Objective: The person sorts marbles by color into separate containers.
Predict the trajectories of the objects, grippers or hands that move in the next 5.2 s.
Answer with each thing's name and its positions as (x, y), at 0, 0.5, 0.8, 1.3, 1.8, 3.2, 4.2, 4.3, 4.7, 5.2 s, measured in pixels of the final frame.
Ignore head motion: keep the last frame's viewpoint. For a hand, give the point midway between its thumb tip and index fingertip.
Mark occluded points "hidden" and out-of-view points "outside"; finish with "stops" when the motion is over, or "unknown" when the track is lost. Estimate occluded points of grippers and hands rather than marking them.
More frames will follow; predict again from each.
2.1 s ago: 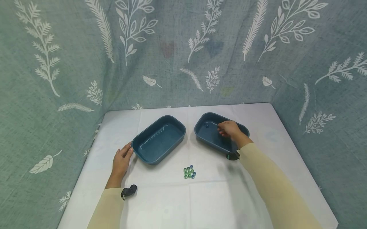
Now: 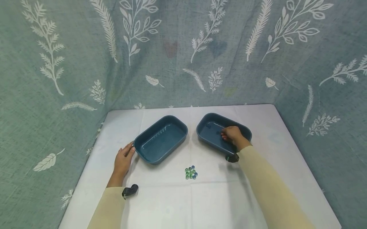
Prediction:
right hand: (215, 131) (216, 132) (217, 136) (213, 147) (204, 160) (190, 171) (188, 173) (189, 173) (189, 172) (192, 169)

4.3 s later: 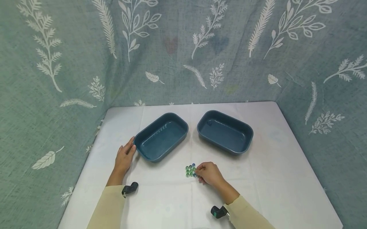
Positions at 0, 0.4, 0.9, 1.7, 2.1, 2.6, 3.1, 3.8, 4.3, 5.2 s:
blue glass marble: (196, 172) (197, 171) (199, 170) (213, 150) (218, 142) (223, 131) (222, 126) (222, 124) (220, 125) (220, 127)
right hand: (189, 171) (190, 170) (193, 167) (206, 148) (211, 139) (215, 130) (215, 125) (215, 123) (213, 123) (213, 127)

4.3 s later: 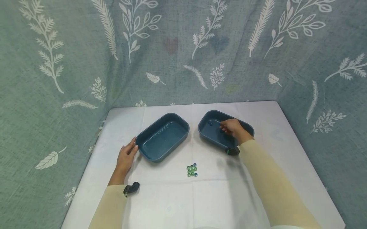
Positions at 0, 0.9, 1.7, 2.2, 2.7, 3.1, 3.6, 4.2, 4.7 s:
blue glass marble: (220, 125) (219, 126) (219, 127) (210, 128) stops
right hand: (214, 123) (214, 127) (215, 127) (217, 127) (214, 133) (208, 143) (201, 156) (192, 161) (188, 162)

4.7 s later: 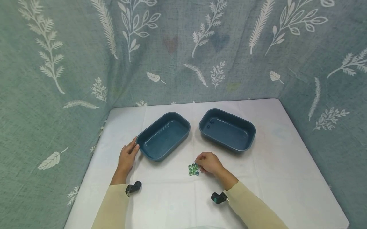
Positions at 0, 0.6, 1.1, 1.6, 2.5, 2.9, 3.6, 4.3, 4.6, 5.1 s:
blue glass marble: (196, 163) (197, 163) (196, 163) (196, 163) (201, 160) (205, 155) (214, 141) (221, 128) (221, 125) (223, 122)
right hand: (189, 161) (190, 161) (189, 163) (190, 161) (193, 159) (198, 154) (207, 141) (214, 127) (215, 124) (216, 122)

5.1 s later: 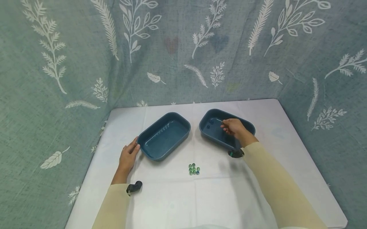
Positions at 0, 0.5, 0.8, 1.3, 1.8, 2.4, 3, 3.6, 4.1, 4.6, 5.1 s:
blue glass marble: (222, 122) (222, 122) (224, 123) (224, 125) (212, 124) stops
right hand: (216, 122) (215, 123) (216, 124) (218, 125) (218, 126) (219, 125) (218, 132) (211, 146) (205, 158) (201, 164) (195, 168)

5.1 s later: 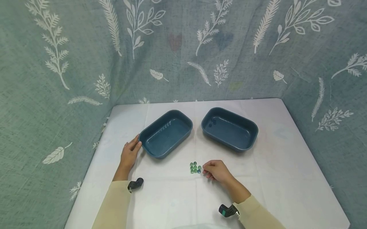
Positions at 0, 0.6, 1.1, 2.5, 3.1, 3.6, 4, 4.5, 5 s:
blue glass marble: (199, 172) (199, 171) (199, 171) (206, 167) (215, 150) (221, 141) (225, 131) (228, 126) (228, 123)
right hand: (197, 167) (193, 168) (192, 169) (199, 166) (208, 150) (213, 141) (218, 132) (221, 126) (221, 122)

